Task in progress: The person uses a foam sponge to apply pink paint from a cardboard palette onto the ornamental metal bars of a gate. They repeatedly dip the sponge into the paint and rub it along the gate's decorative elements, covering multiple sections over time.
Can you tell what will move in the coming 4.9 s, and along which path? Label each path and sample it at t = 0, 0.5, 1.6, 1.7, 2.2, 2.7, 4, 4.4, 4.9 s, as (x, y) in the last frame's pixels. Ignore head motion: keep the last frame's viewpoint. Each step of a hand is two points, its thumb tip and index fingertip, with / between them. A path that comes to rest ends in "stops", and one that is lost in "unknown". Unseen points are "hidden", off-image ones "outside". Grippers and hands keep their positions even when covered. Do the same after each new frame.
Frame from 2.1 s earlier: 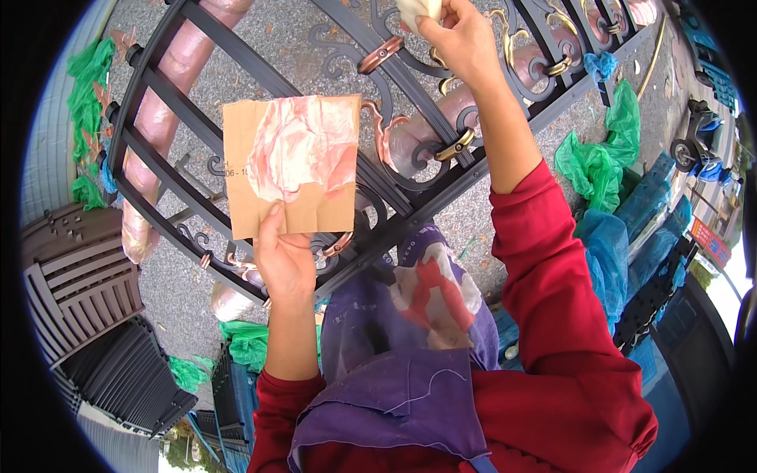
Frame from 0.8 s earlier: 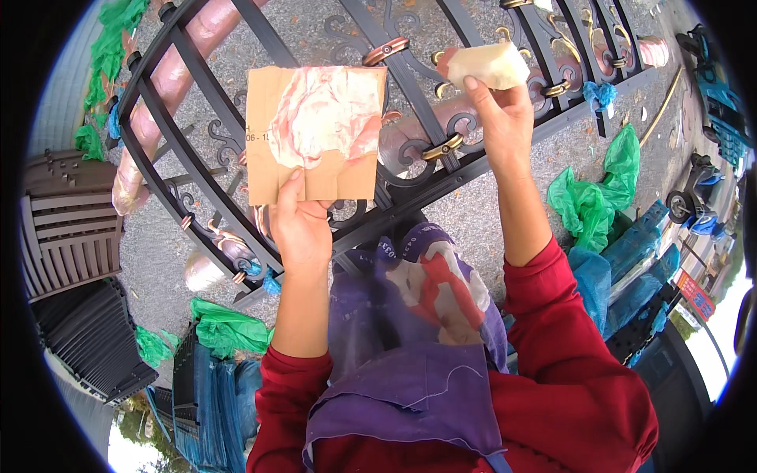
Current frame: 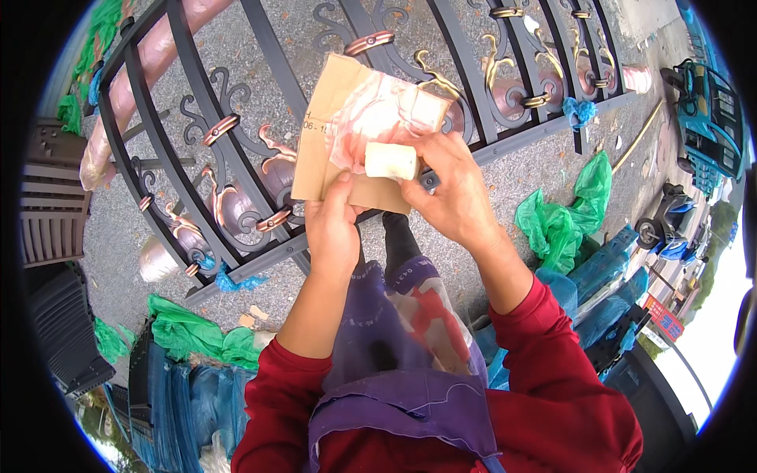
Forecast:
cardboard palette with pink paint: (367, 132) (288, 161) (289, 156) (289, 155) (292, 158) (296, 161) (301, 160) stops
pale yellow foam sponge: (388, 160) (451, 87) (439, 106) (455, 93) (453, 48) (413, 40) (445, 56) (447, 62) (467, 65)
left hand: (341, 177)/(337, 153) (275, 204)/(270, 185) (275, 200)/(270, 180) (275, 198)/(270, 178) (281, 202)/(273, 180) (284, 203)/(275, 182) (287, 203)/(277, 181) stops
right hand: (417, 173)/(414, 146) (458, 99)/(448, 77) (452, 104)/(444, 89) (461, 98)/(452, 80) (455, 58)/(455, 45) (435, 44)/(431, 27) (451, 61)/(441, 45) (457, 72)/(451, 57) (463, 82)/(461, 65)

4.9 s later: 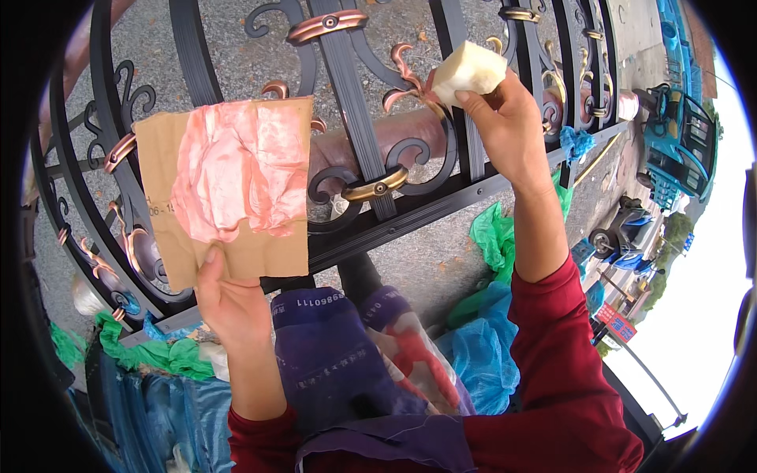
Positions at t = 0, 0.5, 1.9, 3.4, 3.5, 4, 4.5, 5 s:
cardboard palette with pink paint: (227, 192) hidden (244, 203) (333, 162) (318, 159) (246, 148) (246, 145) (255, 150)
pale yellow foam sponge: (467, 73) (431, 115) (476, 126) (434, 158) (426, 167) (496, 93) (496, 98) (493, 99)
right hand: (459, 96)/(459, 73) (455, 107)/(434, 91) (484, 125)/(466, 107) (410, 199)/(430, 171) (419, 193)/(437, 160) (480, 97)/(485, 94) (477, 99)/(481, 101) (476, 103)/(482, 101)

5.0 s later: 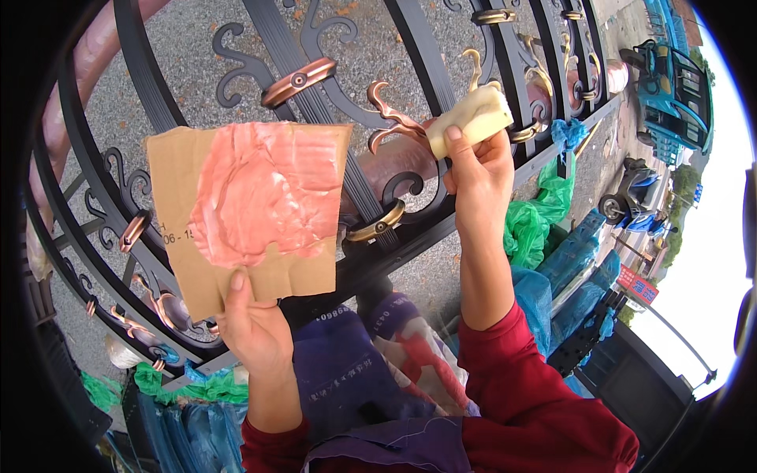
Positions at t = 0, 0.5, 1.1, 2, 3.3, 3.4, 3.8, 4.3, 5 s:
cardboard palette with pink paint: (252, 215) (252, 217) (249, 221) (248, 230) (233, 249) (232, 250) (223, 256) (202, 265) (189, 282)
pale yellow foam sponge: (468, 119) (457, 120) (449, 110) (440, 111) (433, 136) (445, 102) (404, 44) (439, 58) (314, 193)
left hand: (231, 280)/(212, 244) (231, 284)/(213, 249) (229, 286)/(209, 250) (230, 296)/(209, 259) (223, 313)/(203, 278) (222, 314)/(204, 278) (215, 320)/(199, 285) (202, 329)/(185, 295) (188, 345)/(170, 309)
right hand: (452, 128)/(458, 122) (446, 129)/(455, 120) (432, 130)/(443, 116) (427, 131)/(435, 114) (423, 150)/(438, 126) (432, 120)/(447, 95) (408, 76)/(417, 51) (430, 84)/(442, 57) (326, 209)/(315, 181)

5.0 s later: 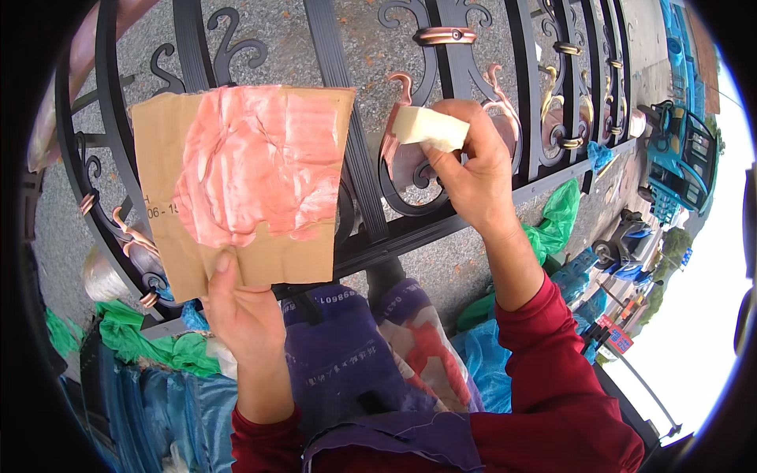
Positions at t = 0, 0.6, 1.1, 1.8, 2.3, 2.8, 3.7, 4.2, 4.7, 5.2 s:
cardboard palette with pink paint: (244, 188) (225, 196) (490, 193) (559, 146) (503, 184) (482, 195) (486, 195) (484, 196) (477, 186) (496, 123)
pale yellow foam sponge: (427, 128) (452, 192) (585, 192) (613, 162) (548, 49) (403, 49) (420, 48) (493, 46) (543, 8) (566, 92)
left hand: (218, 263)/(200, 220) (209, 274)/(195, 231) (480, 241)/(456, 207) (554, 184)/(539, 161) (503, 225)/(483, 199) (485, 243)/(465, 223) (493, 248)/(465, 227) (491, 247)/(458, 226) (483, 238)/(450, 217) (507, 172)/(476, 155)
right hand: (431, 146)/(434, 116) (443, 208)/(457, 180) (578, 202)/(578, 185) (606, 170)/(607, 156) (553, 50)/(548, 32) (414, 23)/(389, 29) (427, 18)/(407, 27) (487, 27)/(473, 31) (538, 17)/outside (565, 111)/(560, 81)

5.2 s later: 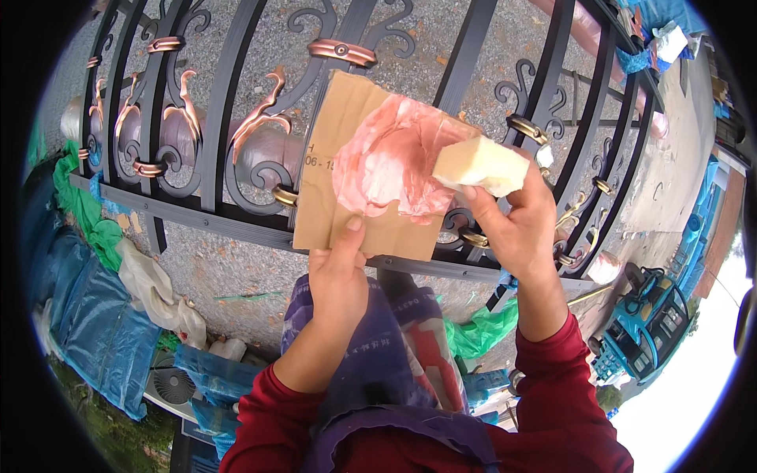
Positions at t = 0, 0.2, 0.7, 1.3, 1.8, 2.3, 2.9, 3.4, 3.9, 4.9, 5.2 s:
cardboard palette with pink paint: (381, 169) (404, 172) (383, 184) (367, 199) (371, 202) (374, 204) (362, 183) (373, 168) (384, 174) (410, 190) (406, 196)
pale yellow foam sponge: (480, 167) (467, 175) (558, 143) (540, 115) (542, 104) (526, 104) (556, 123) (570, 145) (574, 144) (579, 153) (579, 150)
left hand: (356, 223)/(343, 192) (380, 224)/(363, 194) (356, 230)/(338, 196) (336, 246)/(320, 211) (339, 248)/(327, 212) (344, 251)/(330, 215) (325, 225)/(315, 189) (334, 207)/(327, 170) (351, 211)/(340, 171) (387, 226)/(367, 182) (382, 236)/(360, 192)
right hand: (467, 189)/(480, 151) (471, 198)/(477, 164) (548, 162)/(552, 140) (547, 105)/(530, 98) (552, 102)/(528, 91) (549, 109)/(538, 91) (543, 137)/(551, 138) (556, 153)/(563, 153) (561, 151)/(565, 150) (564, 157)/(569, 151) (563, 159)/(571, 152)

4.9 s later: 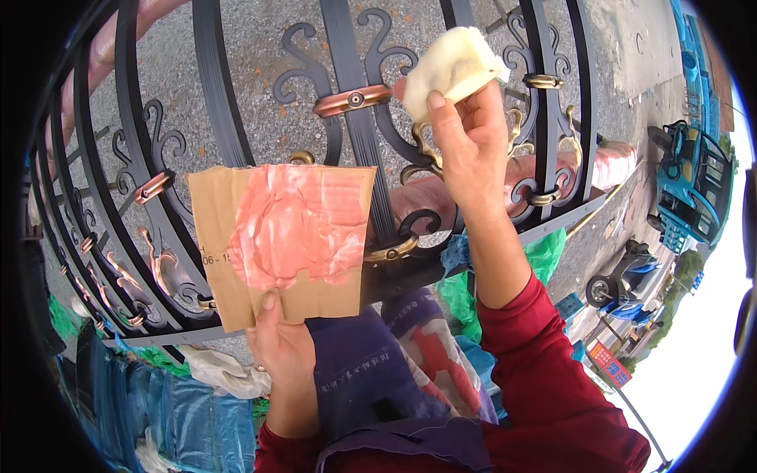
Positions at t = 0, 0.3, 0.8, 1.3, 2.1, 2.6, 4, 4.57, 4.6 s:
cardboard palette with pink paint: (284, 245) (285, 252) (290, 262) (301, 264) (319, 219) (337, 217) (309, 262) (302, 278) (301, 279)
pale yellow foam sponge: (453, 72) (450, 69) (375, 129) (386, 132) (424, 228) (410, 231) (394, 122) (378, 74) (379, 67)
left hand: (267, 300)/(244, 262) (271, 308)/(247, 271) (277, 319)/(258, 284) (287, 322)/(266, 289) (315, 277)/(298, 248) (331, 276)/(316, 246) (299, 317)/(277, 288) (297, 327)/(280, 299) (299, 328)/(281, 300)
right hand: (429, 94)/(439, 78) (431, 98)/(442, 78) (384, 94)/(352, 100) (379, 101)/(349, 109) (430, 192)/(408, 190) (429, 209)/(405, 206) (402, 97)/(382, 102) (387, 85)/(373, 64) (386, 81)/(373, 59)

